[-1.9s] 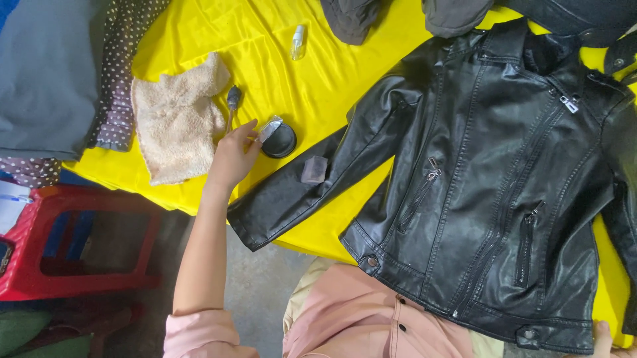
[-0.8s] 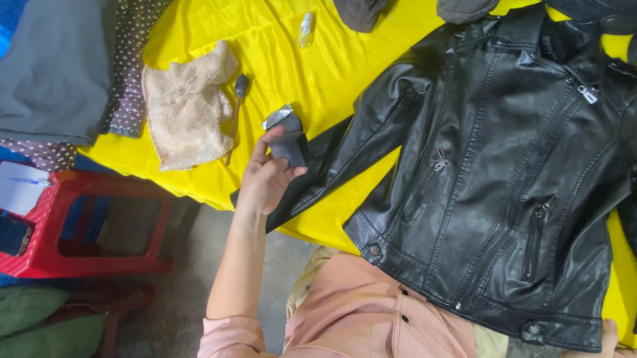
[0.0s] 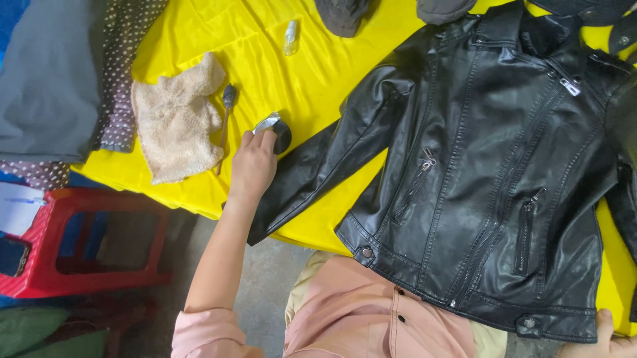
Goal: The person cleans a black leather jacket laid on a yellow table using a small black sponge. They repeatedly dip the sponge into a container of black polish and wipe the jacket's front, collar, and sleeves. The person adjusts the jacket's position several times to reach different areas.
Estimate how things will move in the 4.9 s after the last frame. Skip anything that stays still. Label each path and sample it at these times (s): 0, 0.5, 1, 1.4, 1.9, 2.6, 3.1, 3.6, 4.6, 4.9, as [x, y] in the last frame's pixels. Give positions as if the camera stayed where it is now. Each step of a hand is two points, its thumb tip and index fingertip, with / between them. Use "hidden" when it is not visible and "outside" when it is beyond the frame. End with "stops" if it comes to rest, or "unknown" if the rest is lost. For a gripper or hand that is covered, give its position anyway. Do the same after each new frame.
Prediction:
small black sponge: [269, 138] [277, 144] [311, 112] [489, 188] hidden hidden hidden [525, 71] [455, 197] [332, 146]
left hand: [271, 144]/[272, 136] [281, 151]/[280, 139] [334, 119]/[329, 99] [489, 191]/[514, 179] [493, 173]/[490, 179] [487, 194]/[488, 198] [489, 181]/[488, 187] [531, 87]/[534, 93] [464, 198]/[462, 204] [352, 156]/[349, 147]
right hand: [606, 313]/[633, 315] [612, 308]/outside outside [494, 259]/[491, 224] [488, 261]/[487, 223] [485, 261]/[483, 224] [486, 263]/[483, 225] [484, 267]/[484, 225] [482, 263]/[479, 225] [478, 258]/[472, 226]

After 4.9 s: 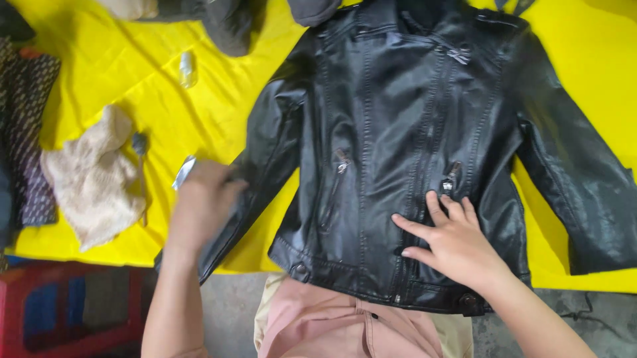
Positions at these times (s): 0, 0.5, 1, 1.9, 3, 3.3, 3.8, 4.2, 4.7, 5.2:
small black sponge: [233, 177] [185, 191] [188, 191] [215, 160] [385, 142] [421, 138] [417, 151] [401, 109] [393, 114] [376, 174]
left hand: [243, 187]/[238, 179] [188, 196]/[186, 185] [191, 198]/[191, 184] [214, 167]/[217, 164] [427, 79]/[430, 82] [409, 137]/[414, 133] [408, 153]/[412, 152] [387, 112]/[386, 113] [380, 112]/[375, 121] [373, 166]/[379, 168]
right hand: [404, 251]/[396, 219] [399, 249]/[391, 223] [403, 246]/[393, 220] [420, 214]/[415, 196] [429, 171]/[449, 122] [431, 171]/[449, 125] stops

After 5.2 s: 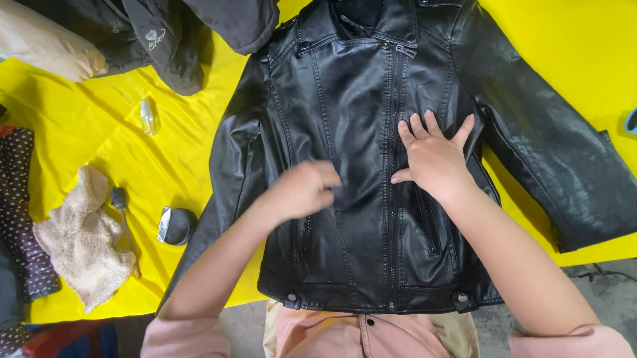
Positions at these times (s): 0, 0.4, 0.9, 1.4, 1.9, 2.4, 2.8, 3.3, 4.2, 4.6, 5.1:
small black sponge: [337, 192] [347, 216] [378, 247] [386, 241] [355, 251] [264, 283] [140, 258] [161, 248] [171, 244] [161, 254] [281, 282]
left hand: [333, 184]/[339, 185] [334, 218]/[334, 220] [369, 253]/[376, 247] [372, 252]/[378, 249] [341, 261]/[350, 247] [265, 287]/[260, 283] [139, 263]/[144, 261] [157, 254]/[151, 243] [171, 252]/[167, 240] [162, 264]/[163, 246] [283, 295]/[271, 278]
right hand: [397, 177]/[403, 127] [398, 177]/[402, 126] [391, 179]/[403, 121] [392, 180]/[402, 122] [393, 175]/[399, 120] [391, 176]/[398, 122] [396, 173]/[404, 118] [386, 178]/[398, 121] [386, 177]/[398, 121] [385, 178]/[398, 121] [454, 348]/[437, 348]

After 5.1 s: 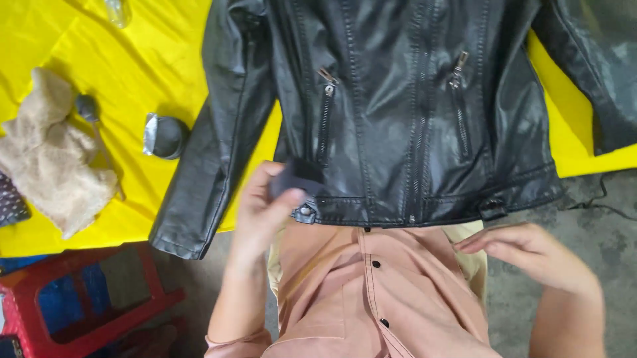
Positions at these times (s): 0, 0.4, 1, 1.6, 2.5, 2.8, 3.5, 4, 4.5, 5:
small black sponge: [298, 180] [386, 191] [396, 207] [419, 199] [383, 188] [373, 185] [420, 166] [418, 145] [380, 146] [379, 194]
left hand: [300, 193]/[286, 175] [378, 203]/[384, 186] [389, 205]/[392, 200] [416, 195]/[415, 198] [377, 190]/[380, 189] [368, 195]/[375, 181] [411, 168]/[421, 163] [409, 156]/[420, 148] [368, 160]/[379, 142] [368, 207]/[378, 187]
right hand: [482, 246]/[461, 249] [416, 230]/[404, 209] [415, 219]/[400, 215] [415, 226]/[411, 231] [417, 218]/[412, 233] [417, 219]/[394, 220] [414, 224]/[394, 228] [413, 228]/[410, 242] [416, 221]/[398, 232] [419, 223]/[401, 232]

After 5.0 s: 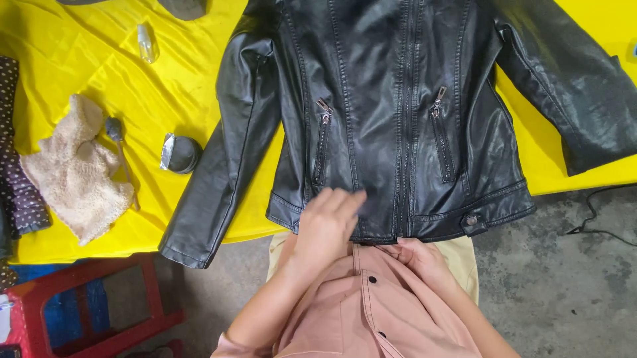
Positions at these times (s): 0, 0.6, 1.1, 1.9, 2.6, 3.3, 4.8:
small black sponge: [364, 204] [390, 135] [401, 170] [361, 157] [342, 183] [385, 47] [126, 139]
left hand: [355, 217]/[363, 197] [382, 137]/[383, 147] [395, 171]/[394, 182] [351, 162]/[354, 163] [338, 197]/[342, 178] [374, 67]/[384, 70] [132, 152]/[118, 138]
right hand: [408, 237]/[392, 246] [406, 237]/[393, 250] [407, 240]/[398, 251] [411, 240]/[399, 250] [405, 232]/[384, 235] [408, 234]/[413, 249] [446, 215]/[409, 237]

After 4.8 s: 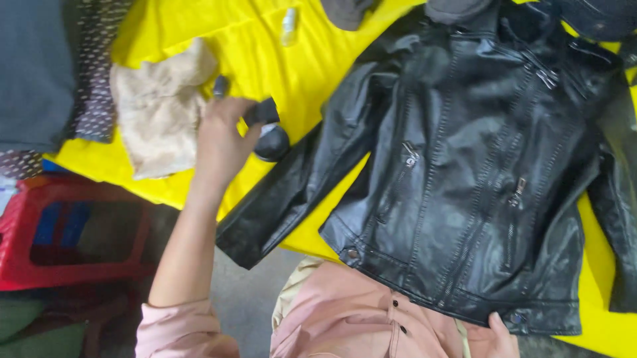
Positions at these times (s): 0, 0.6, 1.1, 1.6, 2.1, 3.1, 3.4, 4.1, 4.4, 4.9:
small black sponge: [261, 112] [263, 148] [257, 135] [496, 83] [507, 106] [508, 120] [527, 59] [485, 39] [480, 52] [479, 68]
left hand: [259, 126]/[256, 108] [259, 157]/[264, 142] [257, 147]/[259, 128] [496, 98]/[506, 78] [498, 98]/[500, 104] [498, 109]/[505, 109] [513, 56]/[519, 53] [475, 32]/[474, 36] [473, 49]/[475, 52] [467, 78]/[476, 71]
right hand: [491, 314]/[441, 314] [490, 316]/[472, 314] [545, 315]/[509, 303] [549, 166]/[560, 137] [507, 176]/[533, 129] [508, 175]/[532, 132] [508, 175]/[532, 132] [506, 177]/[531, 132] [504, 178]/[529, 132] [502, 179]/[527, 129]

